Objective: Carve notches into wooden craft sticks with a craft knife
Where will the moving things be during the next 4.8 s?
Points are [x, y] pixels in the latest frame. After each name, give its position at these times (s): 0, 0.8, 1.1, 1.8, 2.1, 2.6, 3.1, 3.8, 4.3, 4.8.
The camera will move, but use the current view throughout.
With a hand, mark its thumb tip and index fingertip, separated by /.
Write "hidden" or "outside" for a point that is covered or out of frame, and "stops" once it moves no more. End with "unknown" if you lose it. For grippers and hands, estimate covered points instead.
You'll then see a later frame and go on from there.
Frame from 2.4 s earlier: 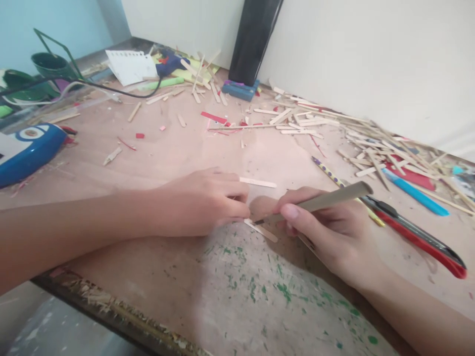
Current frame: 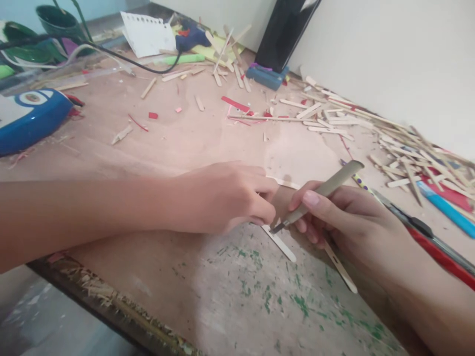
olive-handled craft knife: [318, 195] [325, 199] [331, 202] [350, 213] [354, 213] [361, 220] [318, 197] [323, 200] [375, 198] [412, 210]
notched wooden craft stick: [278, 241] [278, 244] [278, 244] [279, 244] [279, 245] [278, 244] [278, 245] [277, 249] [281, 244] [282, 219]
left hand: [262, 210]/[261, 227] [265, 213]/[263, 231] [266, 210]/[262, 230] [264, 209]/[260, 230] [263, 210]/[260, 230] [263, 209]/[257, 230] [261, 210]/[254, 227] [260, 212]/[254, 230] [269, 278]/[275, 261] [256, 277]/[280, 237]

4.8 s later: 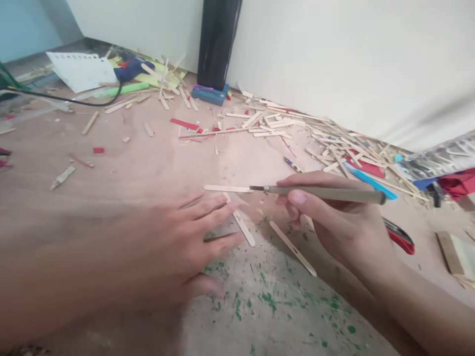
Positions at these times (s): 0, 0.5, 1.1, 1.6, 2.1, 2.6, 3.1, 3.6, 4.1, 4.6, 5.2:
olive-handled craft knife: [318, 193] [307, 216] [302, 223] [304, 238] [299, 215] [296, 206] [295, 212] [303, 237] [296, 216] [299, 215] [304, 231]
notched wooden craft stick: [240, 221] [241, 223] [240, 222] [239, 223] [239, 223] [238, 222] [239, 223] [238, 222] [239, 222] [238, 223] [237, 230]
left hand: [223, 284]/[241, 238] [226, 290]/[248, 236] [226, 286]/[247, 233] [228, 282]/[245, 232] [229, 280]/[249, 232] [230, 276]/[248, 231] [228, 276]/[246, 231] [229, 273]/[244, 231] [229, 274]/[247, 230] [230, 274]/[248, 230] [228, 278]/[238, 235]
right hand: [286, 193]/[281, 185] [271, 215]/[268, 210] [268, 219]/[259, 215] [261, 230]/[252, 227] [256, 219]/[251, 213] [262, 216]/[253, 210] [254, 218]/[251, 212] [252, 228]/[249, 222] [252, 216]/[253, 212] [253, 215]/[257, 212] [255, 220]/[252, 217]

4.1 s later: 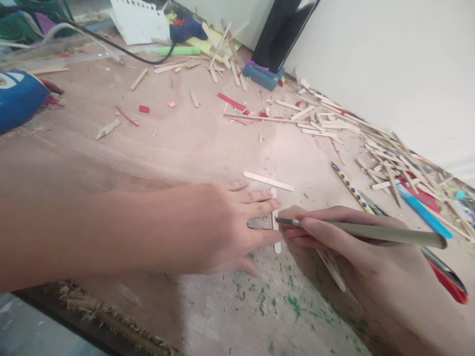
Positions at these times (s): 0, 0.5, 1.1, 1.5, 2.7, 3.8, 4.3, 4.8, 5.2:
olive-handled craft knife: [359, 231] [361, 231] [377, 251] [385, 261] [351, 276] [360, 271] [358, 272] [358, 277] [358, 287]
notched wooden craft stick: [275, 221] [275, 221] [273, 229] [270, 226] [271, 222] [271, 227] stops
left hand: [257, 270]/[282, 231] [260, 271]/[284, 232] [257, 274]/[271, 234] [246, 213]/[248, 228] [235, 220]/[233, 236] [237, 216]/[230, 237] [226, 221]/[231, 238] stops
right hand: [298, 218]/[295, 214] [299, 217]/[297, 215] [303, 223]/[301, 219] [305, 228]/[298, 225] [294, 242]/[285, 238] [292, 237]/[284, 237] [294, 238]/[281, 234] [288, 242]/[278, 238] [289, 246]/[278, 240]

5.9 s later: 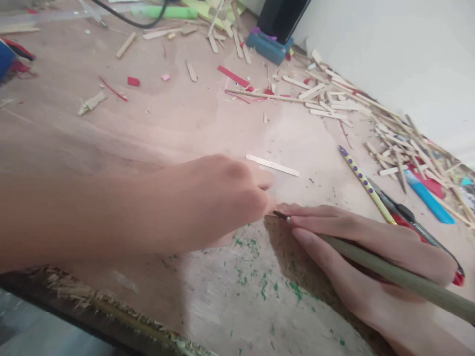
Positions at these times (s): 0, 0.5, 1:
olive-handled craft knife: [371, 261] [373, 255] [400, 247]
notched wooden craft stick: [272, 213] [274, 216] [282, 220]
left hand: [229, 207]/[235, 224] [232, 207]/[239, 221] [264, 212]/[260, 223]
right hand: [298, 227]/[287, 223] [298, 229]/[289, 226] [313, 214]/[309, 209]

